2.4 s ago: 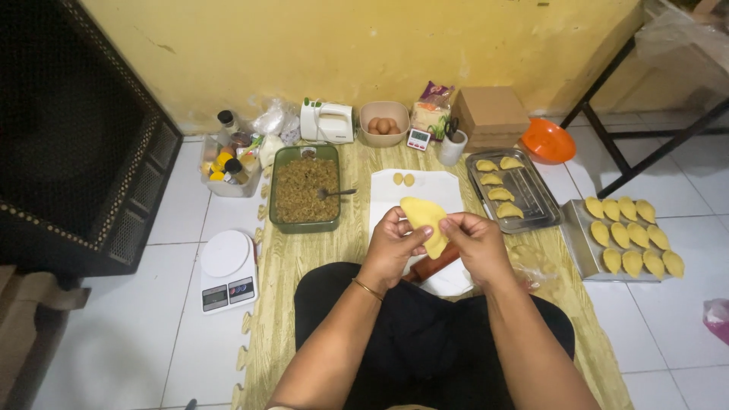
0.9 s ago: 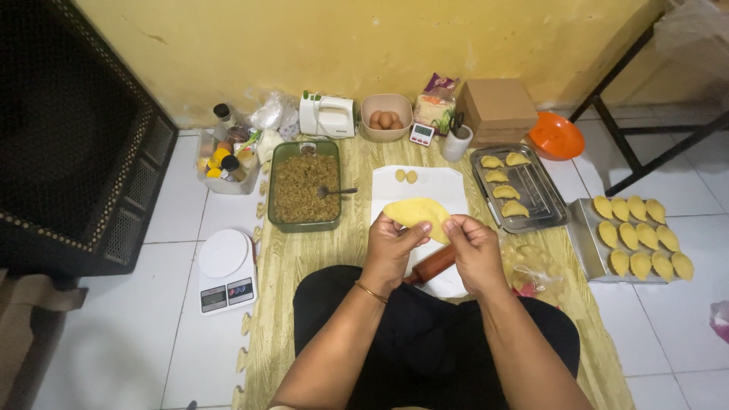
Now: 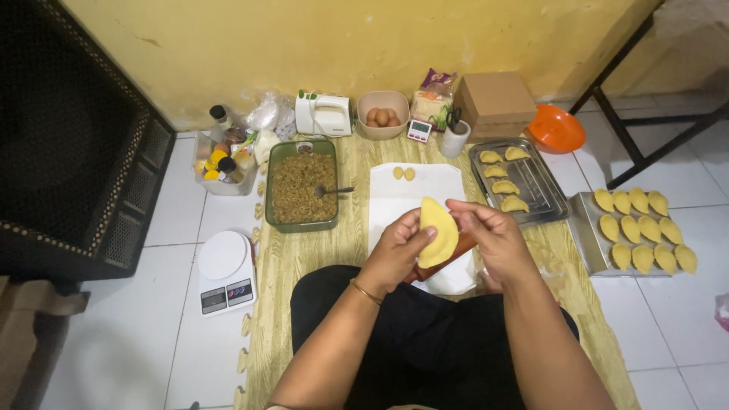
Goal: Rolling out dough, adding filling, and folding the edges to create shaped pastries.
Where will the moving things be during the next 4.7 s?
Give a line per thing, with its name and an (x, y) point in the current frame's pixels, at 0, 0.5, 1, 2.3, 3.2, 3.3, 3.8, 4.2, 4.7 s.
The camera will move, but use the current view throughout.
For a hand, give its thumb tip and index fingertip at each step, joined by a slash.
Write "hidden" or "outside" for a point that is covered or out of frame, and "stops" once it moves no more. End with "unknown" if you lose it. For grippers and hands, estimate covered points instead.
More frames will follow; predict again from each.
yellow half-moon pastry: (439, 231) (442, 224) (448, 233) (457, 255) (454, 263) stops
left hand: (437, 228)/(439, 210) (449, 256)/(436, 209) (444, 254)/(442, 221) (459, 269)/(458, 240) (456, 238)/(458, 242) (453, 237)/(455, 241) (446, 233)/(450, 237) stops
right hand: (462, 215)/(450, 203) (449, 227)/(446, 221) (454, 228)/(452, 216) (466, 218)/(465, 227) (460, 232)/(458, 225) (459, 234)/(460, 226) (459, 239)/(456, 233) (461, 240)/(456, 236) (462, 243)/(457, 242)

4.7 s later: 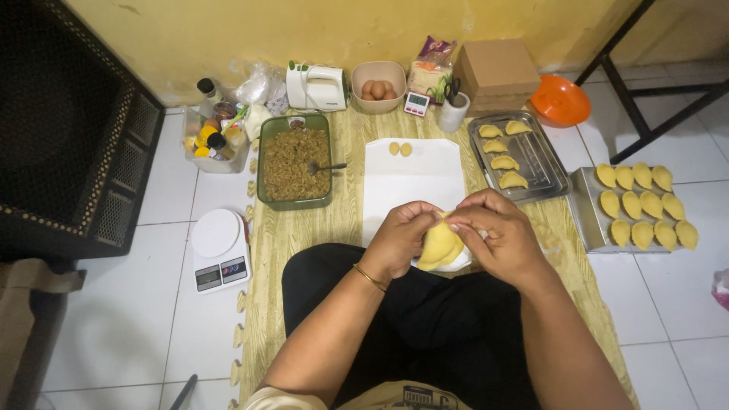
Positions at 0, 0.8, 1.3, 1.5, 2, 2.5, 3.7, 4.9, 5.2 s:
left hand: (436, 218)/(442, 219) (439, 219)/(444, 218) (439, 217)/(445, 214) (437, 216)/(443, 214) (436, 216)/(442, 215) (438, 218)/(444, 218) (452, 226)/(451, 224) stops
right hand: (452, 224)/(447, 222) (452, 220)/(451, 221) (450, 224)/(451, 213) (451, 221)/(452, 215) (454, 218)/(455, 213) (458, 215)/(458, 212) (466, 216)/(461, 213) (467, 223)/(464, 223) (467, 228)/(464, 229)

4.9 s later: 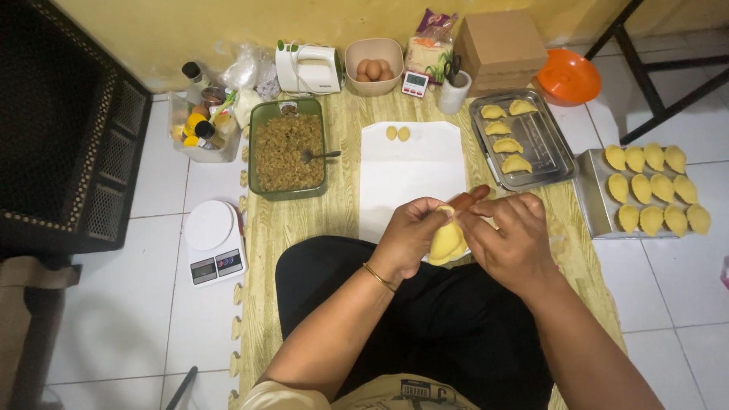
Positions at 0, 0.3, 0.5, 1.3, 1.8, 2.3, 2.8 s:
right hand: (465, 216)/(462, 216) (465, 222)/(461, 223) (465, 221)/(465, 226) (462, 225)/(458, 212) (459, 219)/(458, 216) (465, 219)/(466, 216) (470, 223)/(470, 230)

